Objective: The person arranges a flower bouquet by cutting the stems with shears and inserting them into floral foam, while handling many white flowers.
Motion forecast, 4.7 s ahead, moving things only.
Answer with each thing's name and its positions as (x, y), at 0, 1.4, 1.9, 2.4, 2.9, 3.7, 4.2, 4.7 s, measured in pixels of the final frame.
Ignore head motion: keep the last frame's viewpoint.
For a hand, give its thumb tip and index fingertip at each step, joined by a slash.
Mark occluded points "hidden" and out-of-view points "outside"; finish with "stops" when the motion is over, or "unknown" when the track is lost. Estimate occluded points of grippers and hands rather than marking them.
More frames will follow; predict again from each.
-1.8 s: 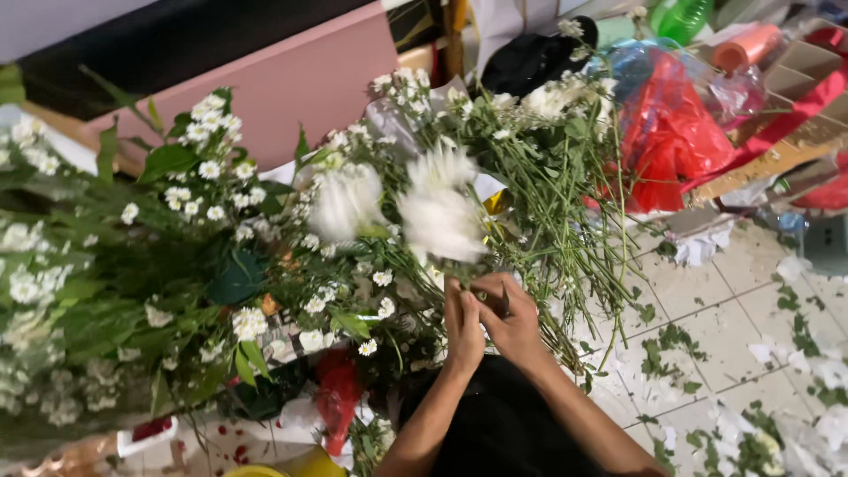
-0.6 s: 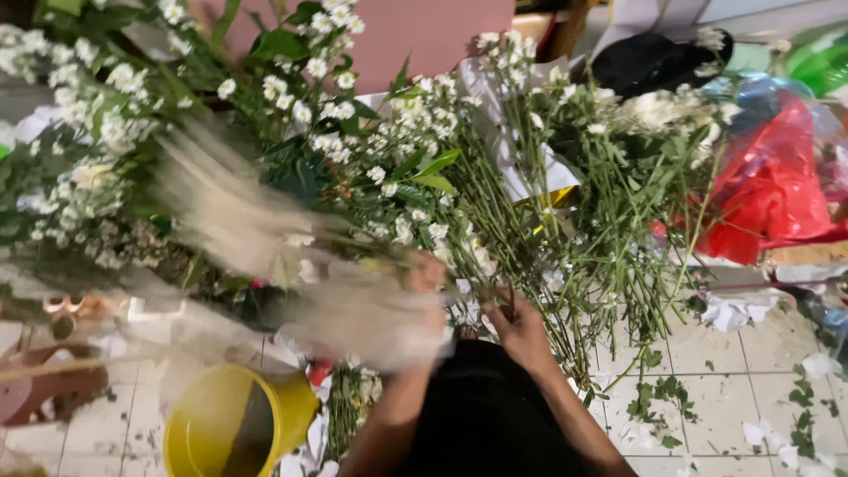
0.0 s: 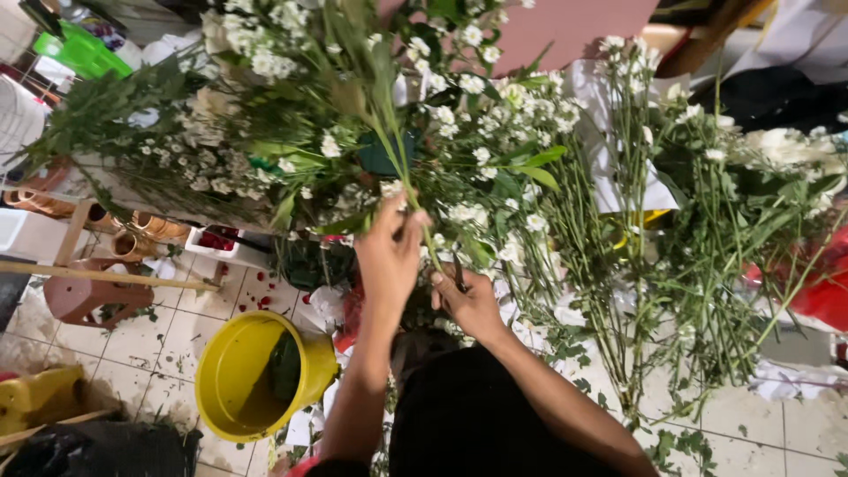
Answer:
red-handled cutting shears: (458, 276) (535, 378) (517, 369) (519, 364) (514, 363) (511, 363) (518, 357) (562, 340)
long white chrysanthemum spray: (371, 106) (225, 37) outside outside outside (373, 14) outside outside
left hand: (422, 216)/(408, 189) (308, 97)/(308, 98) (375, 114)/(375, 91) (372, 116)/(368, 89) (375, 113)/(373, 90) (379, 119)/(380, 106) (378, 131)/(379, 120) (390, 163)/(373, 130)
right hand: (434, 275)/(433, 303) (542, 364)/(507, 388) (523, 360)/(499, 397) (510, 372)/(518, 365) (511, 366)/(502, 390) (506, 358)/(497, 390) (507, 338)/(496, 361) (601, 228)/(614, 226)

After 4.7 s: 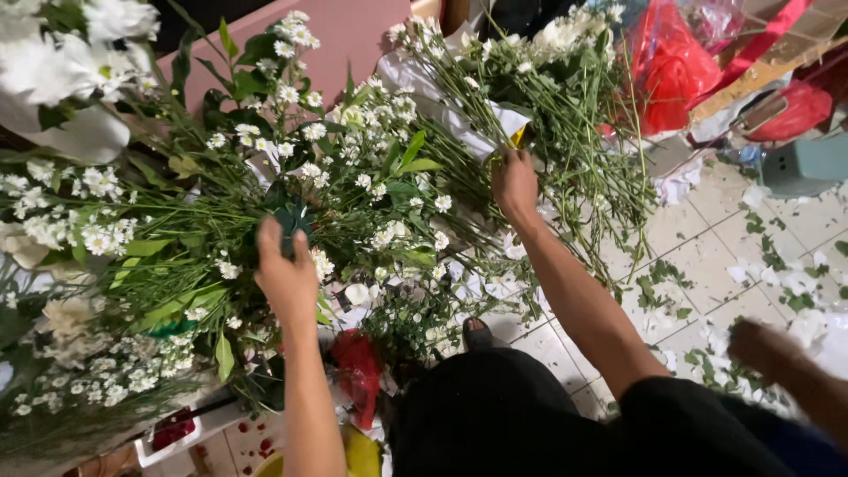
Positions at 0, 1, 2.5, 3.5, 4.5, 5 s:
red-handled cutting shears: (532, 269) (579, 179) hidden hidden (428, 289) (455, 287)
white chrysanthemum stem: hidden (509, 51) (481, 74) (214, 153) (313, 229) outside
left hand: (297, 234)/(261, 217) (496, 209)/(501, 200) (526, 146)/(513, 156) (360, 179)/(363, 182) (387, 280)/(390, 278) (141, 330)/(145, 328)
right hand: (495, 166)/(502, 159) (563, 125)/(562, 124) (530, 179)/(530, 173) (535, 217)/(538, 264) (412, 296)/(409, 294) (547, 287)/(550, 291)

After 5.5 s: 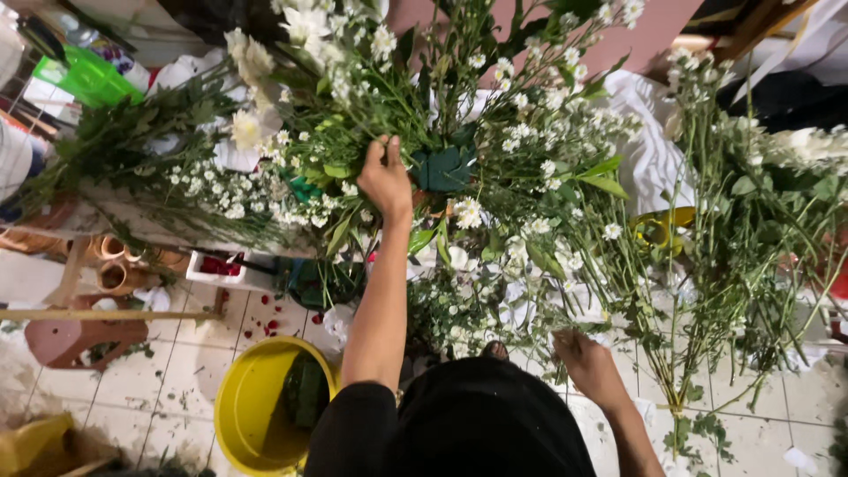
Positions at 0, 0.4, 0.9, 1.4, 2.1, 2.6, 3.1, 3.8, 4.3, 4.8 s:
red-handled cutting shears: (570, 322) (487, 227) (438, 176) hidden hidden (713, 307) hidden hidden (643, 305) (614, 302)
white chrysanthemum stem: (331, 73) (319, 69) (320, 93) (319, 92) (348, 83) stops
white chrysanthemum sprig: hidden hidden hidden hidden hidden (685, 146) (695, 121) (595, 71) (656, 179) (641, 172)
left hand: (396, 140)/(391, 139) (392, 131)/(387, 132) (387, 146)/(387, 146) (390, 145)/(390, 146) (486, 235)/(492, 233) (638, 273)/(634, 264) (703, 206)/(692, 201) (743, 121)/(761, 123) (664, 271)/(656, 275) (606, 281)/(593, 255)
right hand: (558, 345)/(554, 342) (488, 239)/(483, 232) (432, 183)/(438, 182) (428, 172)/(431, 174) (600, 251)/(612, 250) (696, 262)/(701, 256) (687, 287)/(695, 274) (684, 280)/(658, 298) (630, 282)/(632, 265) (580, 303)/(593, 321)

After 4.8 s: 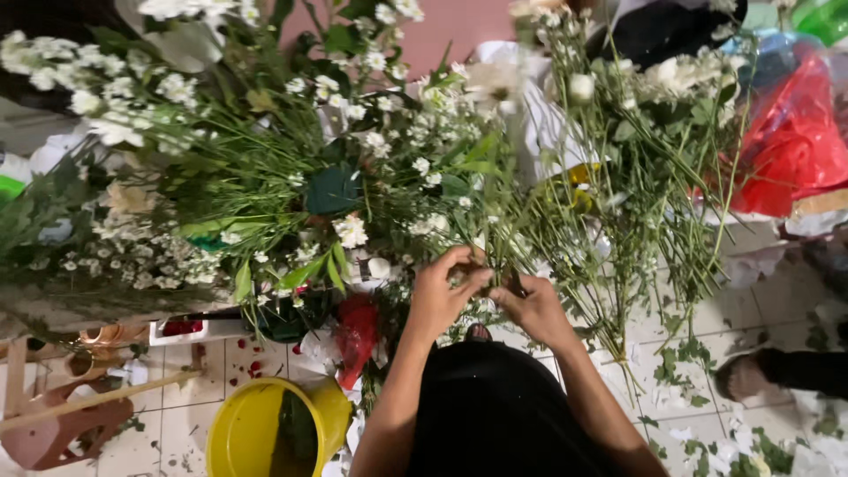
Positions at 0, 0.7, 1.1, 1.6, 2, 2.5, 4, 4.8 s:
red-handled cutting shears: (514, 284) (485, 303) (466, 316) (546, 319) (420, 320) (445, 316) (422, 263) (476, 315)
white chrysanthemum sprig: (504, 152) (278, 199) (414, 279) (219, 372) (240, 339) (306, 375) (292, 371) (176, 275)
left hand: (492, 270)/(480, 245) (399, 287)/(396, 277) (426, 303)/(424, 304) (351, 301)/(355, 306) (372, 289)/(368, 287) (417, 311)/(416, 310) (376, 274)/(380, 269) (305, 247)/(307, 253)
right hand: (483, 293)/(499, 307) (561, 281)/(589, 277) (423, 314)/(430, 304) (545, 267)/(556, 251) (423, 289)/(399, 284) (458, 295)/(444, 264) (422, 254)/(419, 225) (471, 273)/(472, 297)

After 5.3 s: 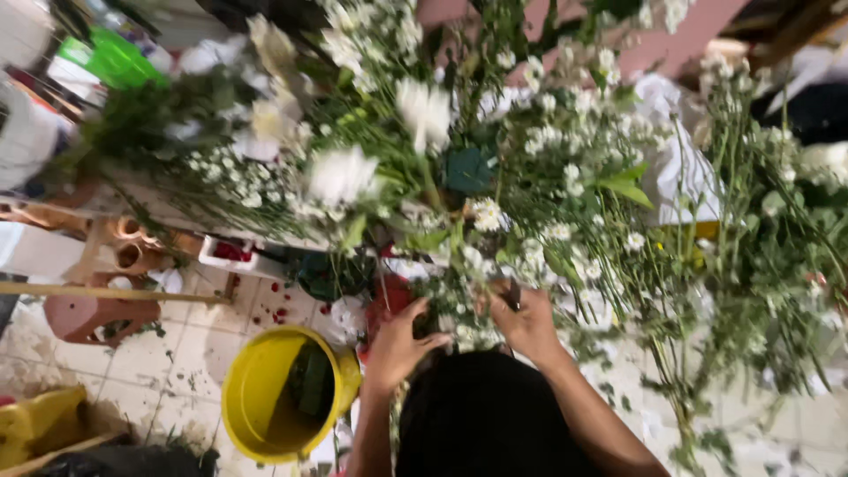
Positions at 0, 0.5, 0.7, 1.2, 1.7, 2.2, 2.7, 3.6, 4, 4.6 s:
red-handled cutting shears: (511, 294) (526, 214) (485, 159) hidden hidden hidden hidden hidden hidden (741, 276)
white chrysanthemum sprig: (378, 192) (287, 202) (315, 173) (320, 165) (330, 174) (330, 177) (334, 187) (347, 185) stops
left hand: (455, 347)/(425, 307) (389, 185)/(390, 189) (405, 177)/(400, 182) (408, 174)/(405, 176) (414, 177)/(413, 181) (408, 188)/(395, 183) (408, 184)/(410, 193) (368, 274)/(369, 265) (407, 285)/(410, 282) (647, 308)/(645, 301)
right hand: (479, 287)/(482, 312) (484, 188)/(481, 178) (463, 162)/(465, 154) (453, 176)/(461, 175) (454, 178)/(457, 176) (454, 184)/(460, 185) (454, 190)/(455, 189) (616, 253)/(624, 254) (625, 250)/(624, 254) (718, 265)/(722, 260)

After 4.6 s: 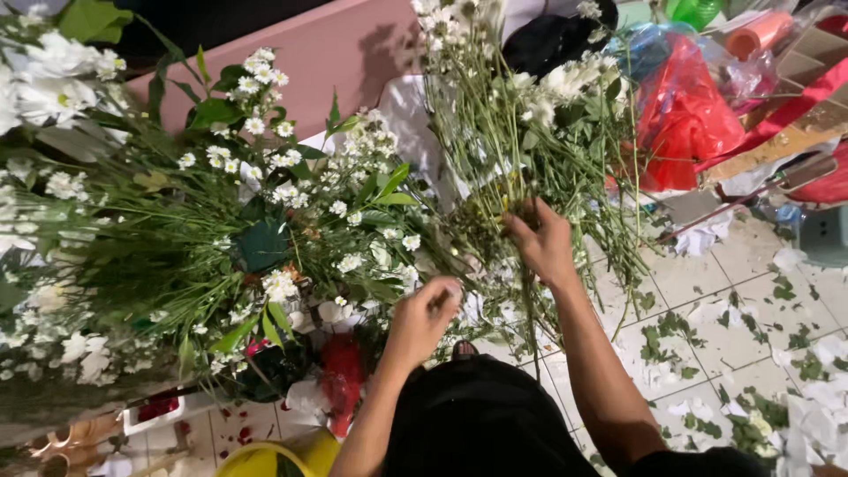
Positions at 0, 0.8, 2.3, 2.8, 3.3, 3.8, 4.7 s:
red-handled cutting shears: (527, 219) (594, 257) (476, 270) (477, 276) (479, 262) (478, 246) (462, 279)
branched white chrysanthemum stem: (490, 133) (547, 152) (463, 118) (481, 122) (409, 123) (390, 120) (379, 257)
left hand: (456, 292)/(458, 283) (430, 93)/(437, 108) (462, 152)/(452, 140) (477, 167)/(480, 172) (442, 157)/(459, 167) (422, 154)/(444, 169) (421, 286)/(420, 274)
right hand: (505, 218)/(508, 211) (547, 264)/(555, 269) (492, 207)/(462, 214) (473, 209)/(459, 240) (480, 184)/(464, 215) (491, 188)/(463, 201) (424, 296)/(433, 285)

